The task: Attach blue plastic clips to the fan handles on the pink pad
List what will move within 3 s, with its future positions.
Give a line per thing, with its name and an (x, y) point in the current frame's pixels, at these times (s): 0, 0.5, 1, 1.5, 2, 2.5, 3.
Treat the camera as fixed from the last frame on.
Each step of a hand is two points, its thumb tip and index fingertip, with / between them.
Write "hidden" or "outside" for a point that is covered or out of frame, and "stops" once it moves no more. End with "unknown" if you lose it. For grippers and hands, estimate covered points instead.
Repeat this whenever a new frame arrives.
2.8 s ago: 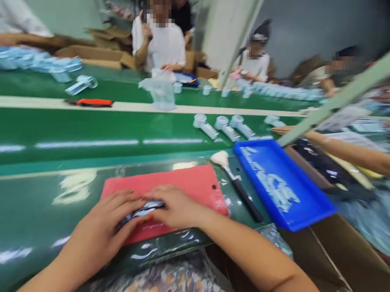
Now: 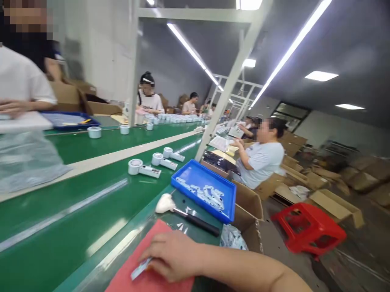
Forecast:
blue plastic clip: (141, 268) (144, 268) (130, 291) outside outside outside outside
right hand: (149, 267)/(138, 263) (148, 276)/(139, 268) outside outside outside outside outside

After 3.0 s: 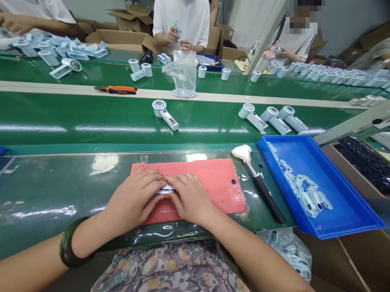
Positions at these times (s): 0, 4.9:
light blue fan handle: (161, 190) (191, 115)
left hand: (161, 191)/(166, 186) (157, 199)/(163, 191)

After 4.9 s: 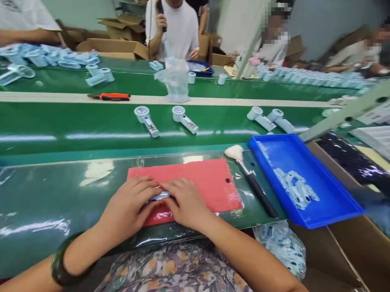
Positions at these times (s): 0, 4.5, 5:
light blue fan handle: (155, 197) (211, 115) (211, 115)

